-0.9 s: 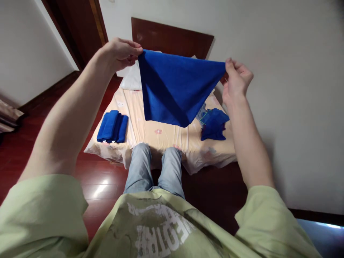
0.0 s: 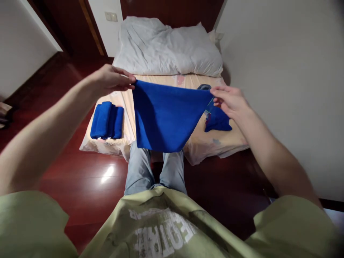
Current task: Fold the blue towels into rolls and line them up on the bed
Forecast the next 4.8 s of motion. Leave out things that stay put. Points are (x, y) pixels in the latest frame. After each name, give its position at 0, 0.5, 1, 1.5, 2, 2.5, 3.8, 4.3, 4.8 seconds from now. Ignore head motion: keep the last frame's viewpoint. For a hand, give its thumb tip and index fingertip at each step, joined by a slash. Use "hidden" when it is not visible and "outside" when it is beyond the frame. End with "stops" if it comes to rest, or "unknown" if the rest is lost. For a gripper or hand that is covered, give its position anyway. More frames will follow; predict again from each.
blue towel: (167, 115) (169, 80) (160, 118) (160, 119) (160, 120) (160, 123) stops
left hand: (134, 83)/(133, 81) (144, 60)/(139, 65) (143, 131)/(142, 131) (142, 132)/(140, 132) (142, 133)/(140, 134) (142, 137)/(140, 138) (150, 118)/(149, 114) stops
right hand: (208, 91)/(212, 90) (197, 74)/(202, 75) (172, 131)/(176, 133) (174, 135)/(176, 136) (176, 136)/(177, 137) (174, 138)/(176, 139) (173, 110)/(173, 108) (171, 111)/(171, 111) (173, 107)/(173, 108)

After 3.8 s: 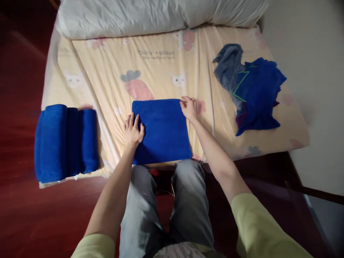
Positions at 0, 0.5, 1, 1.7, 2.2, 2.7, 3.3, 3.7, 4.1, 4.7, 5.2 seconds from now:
left hand: (143, 124)/(139, 114) (143, 124)/(139, 114) (142, 124)/(139, 114) (142, 122)/(139, 114) (140, 101)/(136, 101) (155, 106)/(151, 100) (151, 106)/(144, 99) (152, 116)/(149, 106) (158, 137)/(158, 125) (139, 160)/(149, 154) (134, 164)/(142, 155)
right hand: (180, 102)/(179, 98) (175, 102)/(176, 101) (178, 95)/(178, 97) (172, 102)/(172, 95) (171, 102)/(172, 95) (173, 102)/(171, 92) (165, 105)/(168, 94) (171, 106)/(175, 95) (167, 132)/(165, 117) (184, 149)/(176, 144) (191, 159)/(183, 161)

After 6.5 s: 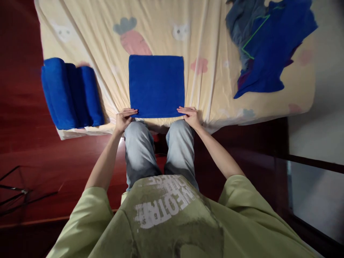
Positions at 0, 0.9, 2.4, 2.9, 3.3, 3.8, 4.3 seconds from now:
left hand: (135, 115)/(137, 113) (130, 107)/(130, 111) (134, 107)/(131, 110) (133, 108)/(131, 107) (133, 116)/(137, 111) (139, 118)/(138, 109) (137, 113)/(137, 109)
right hand: (183, 113)/(176, 112) (186, 102)/(186, 108) (183, 103)/(183, 106) (185, 104)/(185, 102) (182, 111)/(177, 108) (182, 114)/(177, 106) (186, 113)/(176, 106)

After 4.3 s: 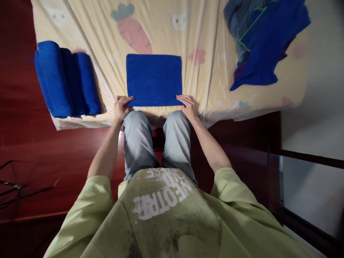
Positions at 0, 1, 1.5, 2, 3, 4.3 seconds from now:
left hand: (134, 103)/(135, 99) (130, 100)/(129, 102) (129, 98)/(128, 103) (129, 98)/(128, 101) (129, 99)/(126, 99) (132, 99)/(133, 94)
right hand: (183, 105)/(174, 97) (181, 100)/(179, 97) (180, 98)/(177, 99) (180, 96)/(179, 99) (180, 96)/(182, 99) (182, 103)/(174, 96)

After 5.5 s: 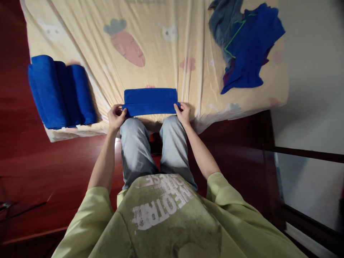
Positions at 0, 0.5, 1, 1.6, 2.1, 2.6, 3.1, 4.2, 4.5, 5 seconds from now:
blue towel: (150, 102) (151, 101) (151, 101) (151, 100) (151, 99) (150, 102) (150, 103) (146, 126) (128, 125) (70, 96)
left hand: (128, 108)/(123, 107) (128, 108)/(123, 106) (131, 117)/(134, 109) (129, 112)/(133, 106) (129, 109)/(130, 104) (124, 102)/(123, 102) (123, 100)/(122, 103) (123, 146)/(130, 138) (114, 150)/(120, 142) (86, 132)/(91, 123)
right hand: (175, 104)/(175, 107) (173, 102)/(175, 103) (174, 112)/(167, 107) (175, 111)/(169, 105) (177, 108)/(170, 102) (174, 99)/(173, 101) (172, 96)/(175, 102) (172, 114)/(162, 109) (149, 101)/(140, 95) (52, 63)/(55, 55)

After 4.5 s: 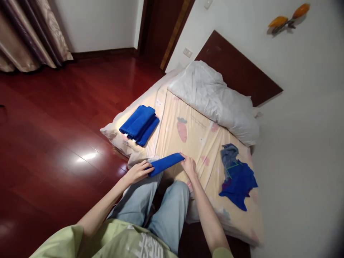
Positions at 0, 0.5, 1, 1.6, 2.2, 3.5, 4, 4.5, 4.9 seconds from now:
blue towel: (166, 163) (154, 127) (148, 130) stops
blue towel: (240, 184) (240, 184) (240, 184) (240, 184) (240, 184) (257, 190) (203, 191) (241, 152) (275, 131)
left hand: (148, 171)/(157, 170) (141, 146)/(148, 144) (139, 142)/(143, 139) (148, 196)/(154, 183) (152, 189)/(157, 178) (177, 192)/(176, 183) (171, 192)/(179, 190) (280, 107)/(252, 108) unknown
right hand: (185, 161)/(181, 154) (163, 116)/(164, 113) (149, 120)/(152, 117) (176, 211)/(177, 201) (196, 222)/(200, 216) (281, 198)/(267, 186) (266, 220)/(259, 208) outside unknown

